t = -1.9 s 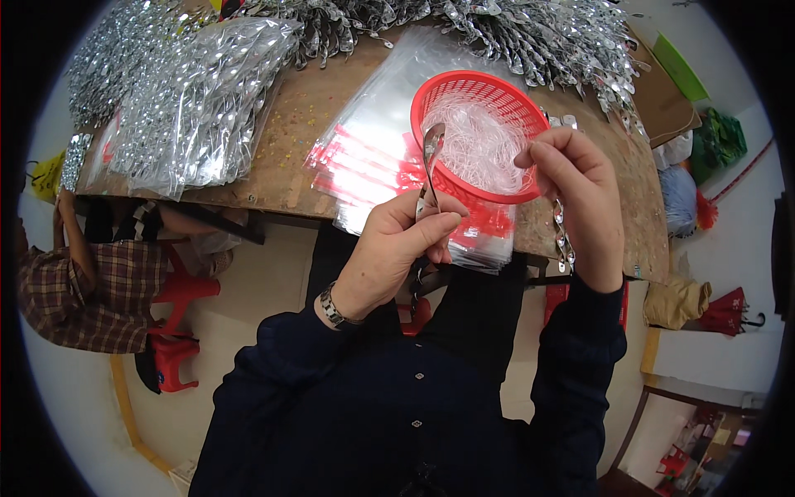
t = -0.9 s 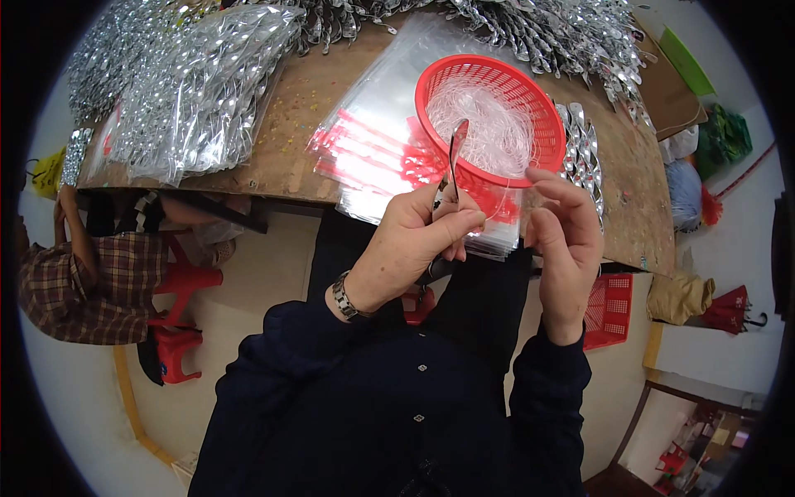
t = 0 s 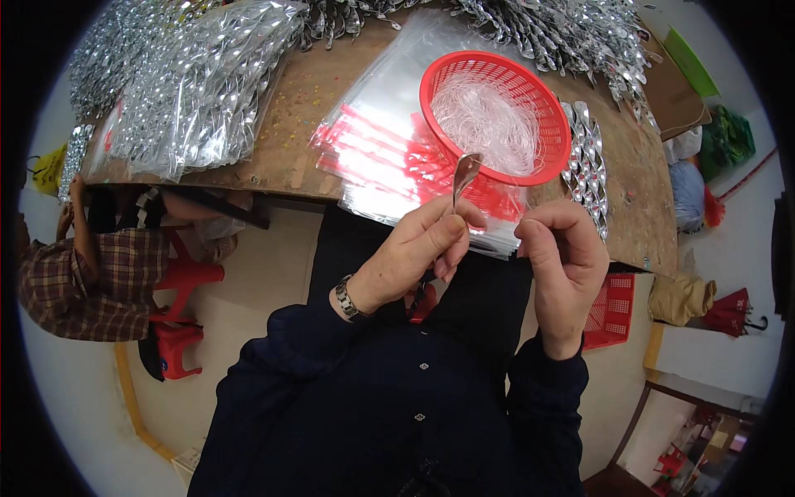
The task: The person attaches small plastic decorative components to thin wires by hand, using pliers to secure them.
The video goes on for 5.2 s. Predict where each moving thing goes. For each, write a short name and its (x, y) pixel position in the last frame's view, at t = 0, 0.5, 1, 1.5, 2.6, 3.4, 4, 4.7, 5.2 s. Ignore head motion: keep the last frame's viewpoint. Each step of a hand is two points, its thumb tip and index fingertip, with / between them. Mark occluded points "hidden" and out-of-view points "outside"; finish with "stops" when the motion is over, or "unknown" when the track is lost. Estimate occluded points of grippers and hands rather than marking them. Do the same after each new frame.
twisted silver spiral strip: (457, 196) (472, 215) (472, 216) (478, 227) (491, 236) (487, 244) (491, 239) (477, 247) (472, 260)
thin white string: (507, 229) (502, 203) hidden hidden (515, 228) (497, 235) (496, 227) (456, 223) (490, 266)
left hand: (458, 215)/(480, 225) (470, 232)/(487, 238) (470, 235)/(488, 242) (475, 242)/(492, 247) (473, 245)/(491, 219) (476, 234)/(484, 233) (478, 220)/(484, 222) (372, 152)/(388, 153) (336, 138)/(353, 146)

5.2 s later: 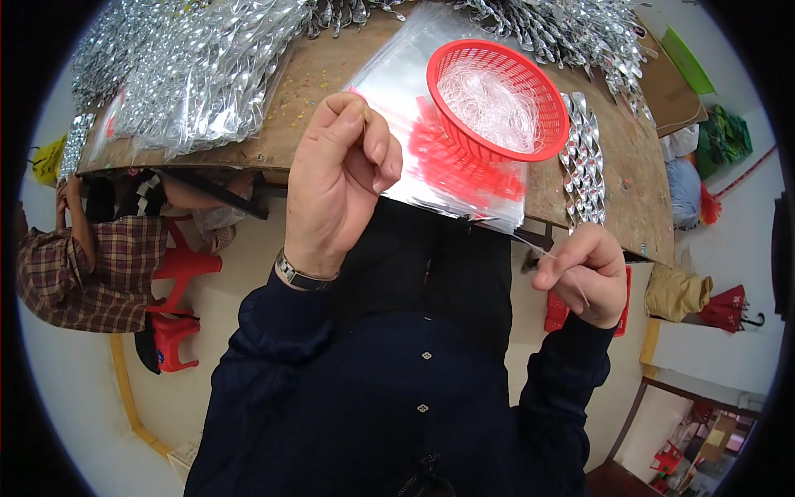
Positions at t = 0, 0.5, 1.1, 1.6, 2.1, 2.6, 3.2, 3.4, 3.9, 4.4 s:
twisted silver spiral strip: (479, 222) (490, 224) (495, 231) (501, 234) (506, 237) (505, 237) hidden hidden hidden (486, 232)
thin white string: (497, 227) (526, 222) (498, 260) (504, 259) (511, 249) (507, 256) (501, 258) (500, 260) (514, 236) (485, 248)
left hand: (350, 107)/(366, 115) (442, 143)/(459, 138) (497, 198)/(510, 157) (507, 224)/(520, 176) (501, 223)/(512, 223) (497, 223)/(508, 218) (498, 226)/(509, 223) (498, 227)/(509, 224) (501, 231)/(512, 228) (478, 214)/(486, 206)
right hand: (565, 275)/(562, 264) (556, 234)/(564, 231) (522, 232)/(527, 195) (523, 231)/(522, 227) (535, 229)/(533, 213) (516, 241)/(521, 205) (508, 244)/(514, 206) (509, 245)/(515, 207) (525, 243)/(521, 212) (518, 256)/(528, 231)

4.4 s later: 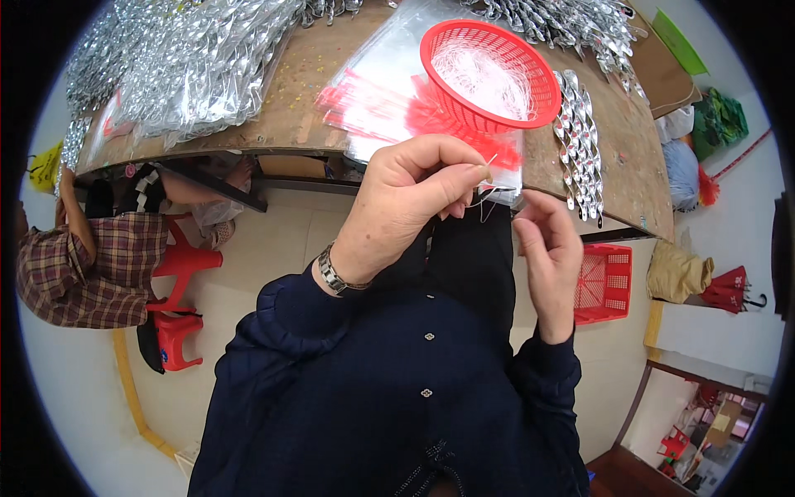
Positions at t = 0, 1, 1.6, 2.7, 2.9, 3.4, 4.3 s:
twisted silver spiral strip: (484, 190) (477, 205) (480, 229) (468, 282) (468, 282) (465, 286) (463, 290)
thin white string: (484, 206) (479, 197) (501, 238) (488, 261) (487, 258) stops
left hand: (475, 173)/(483, 166) (467, 166)/(478, 163) (465, 167)/(475, 164) (487, 195)/(496, 194) (488, 199)/(498, 200) (492, 206)/(502, 207) (493, 211)/(498, 212)
right hand: (518, 222)/(527, 197) (501, 230)/(497, 229) (551, 252)/(548, 227) (508, 218)/(503, 224) (503, 220)/(499, 222) (498, 221)/(493, 224) (508, 224)/(504, 196)

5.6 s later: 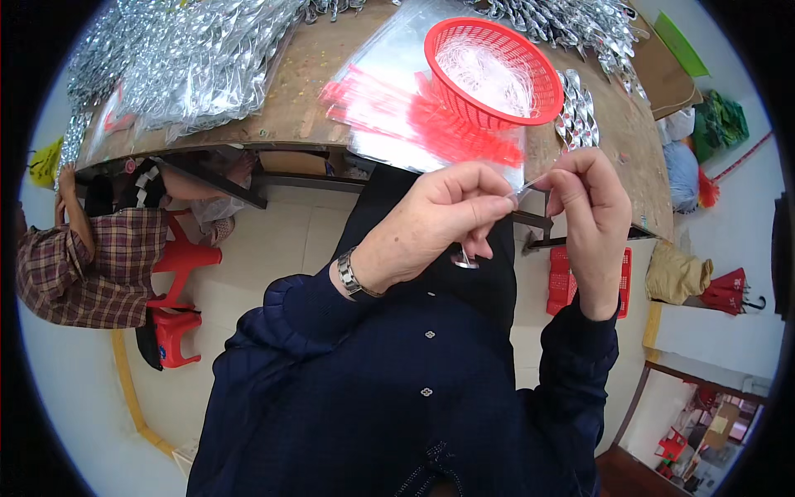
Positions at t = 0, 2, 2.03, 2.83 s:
thin white string: (524, 190) (510, 217) (510, 217) (514, 211)
left hand: (502, 201)/(514, 205) (499, 206)/(508, 222) (499, 208)/(508, 224) (506, 216)/(508, 234)
right hand: (558, 176)/(556, 180) (530, 212)/(528, 216) (531, 211)/(528, 216) (531, 206)/(527, 199)

